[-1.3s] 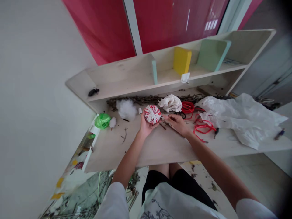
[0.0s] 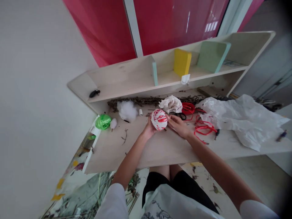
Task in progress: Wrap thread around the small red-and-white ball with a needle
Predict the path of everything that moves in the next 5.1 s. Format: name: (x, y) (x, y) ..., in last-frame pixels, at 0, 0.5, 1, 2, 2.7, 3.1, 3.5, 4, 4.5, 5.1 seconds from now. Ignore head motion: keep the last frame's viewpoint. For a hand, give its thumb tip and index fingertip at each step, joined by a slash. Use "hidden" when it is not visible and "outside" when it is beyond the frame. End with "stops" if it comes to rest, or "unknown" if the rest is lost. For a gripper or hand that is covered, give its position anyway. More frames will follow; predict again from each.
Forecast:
red-and-white thread ball: (159, 119) (160, 119) (160, 118) (157, 115) (161, 118) (160, 117) (157, 115) (156, 114) (156, 115) (158, 116)
left hand: (152, 114)/(161, 116) (164, 118)/(162, 115) (155, 116)/(158, 115) (148, 113)/(157, 112) (161, 118)/(162, 116) (165, 119)/(161, 115) (162, 119)/(156, 113) (161, 118)/(153, 113) (163, 120)/(153, 113) (158, 115)/(158, 114)

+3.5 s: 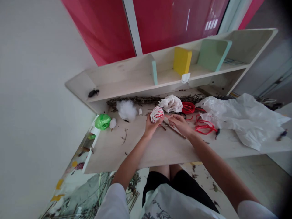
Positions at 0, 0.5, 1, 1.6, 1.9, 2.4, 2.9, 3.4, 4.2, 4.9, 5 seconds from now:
left hand: (162, 119)/(156, 113) (161, 118)/(153, 113) (163, 120)/(153, 113) (157, 115)/(157, 114) (148, 112)/(159, 113) (147, 114)/(161, 115) (148, 113)/(157, 113) (149, 113)/(159, 113) (149, 113)/(158, 113) (152, 113)/(162, 115) unknown

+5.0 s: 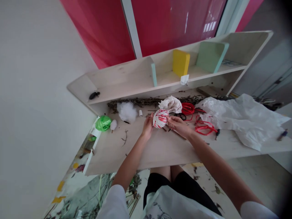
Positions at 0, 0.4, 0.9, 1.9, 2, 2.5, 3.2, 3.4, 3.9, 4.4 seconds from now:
red-and-white thread ball: (161, 119) (160, 118) (155, 116) (156, 116) (156, 117) (158, 118) (159, 117) (156, 117) (148, 116) (153, 117)
right hand: (168, 118)/(168, 124) (166, 120)/(167, 124) (168, 118)/(170, 123) (166, 120)/(169, 124) (165, 120)/(168, 125) (164, 121)/(167, 126) (164, 121)/(168, 127) (162, 122)/(166, 127) (168, 116)/(170, 123) (170, 115)/(172, 121)

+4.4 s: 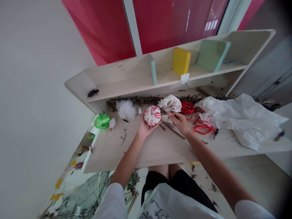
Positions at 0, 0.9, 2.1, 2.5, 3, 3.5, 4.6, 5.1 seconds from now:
red-and-white thread ball: (152, 116) (153, 116) (160, 120) (160, 120) (158, 118) (153, 115) (154, 114) (157, 115)
left hand: (144, 112)/(155, 112) (147, 112)/(154, 111) (153, 113)/(162, 115) (154, 114)/(158, 116) (155, 115)/(159, 114) (146, 112)/(154, 111) (146, 113)/(155, 111) (148, 113)/(159, 113)

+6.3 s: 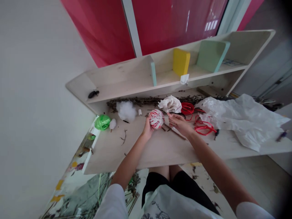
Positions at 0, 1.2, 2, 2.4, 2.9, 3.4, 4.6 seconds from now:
left hand: (151, 115)/(155, 113) (146, 114)/(155, 113) (147, 115)/(156, 113) (148, 113)/(157, 113) (151, 114)/(161, 115) (154, 115)/(161, 117) (147, 112)/(155, 112)

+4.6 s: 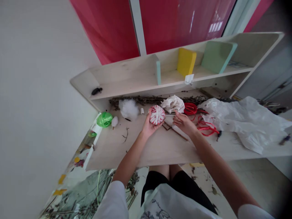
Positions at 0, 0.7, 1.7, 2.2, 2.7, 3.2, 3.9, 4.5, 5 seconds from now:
left hand: (150, 111)/(158, 111) (151, 112)/(157, 112) (150, 112)/(160, 112) (159, 116)/(159, 116) (159, 114)/(161, 115) (152, 112)/(160, 112) (154, 113)/(161, 113) stops
right hand: (176, 113)/(174, 115) (178, 111)/(179, 115) (169, 117)/(171, 122) (169, 116)/(171, 122) (169, 117)/(172, 122) (173, 114)/(177, 119) (170, 117)/(171, 121) stops

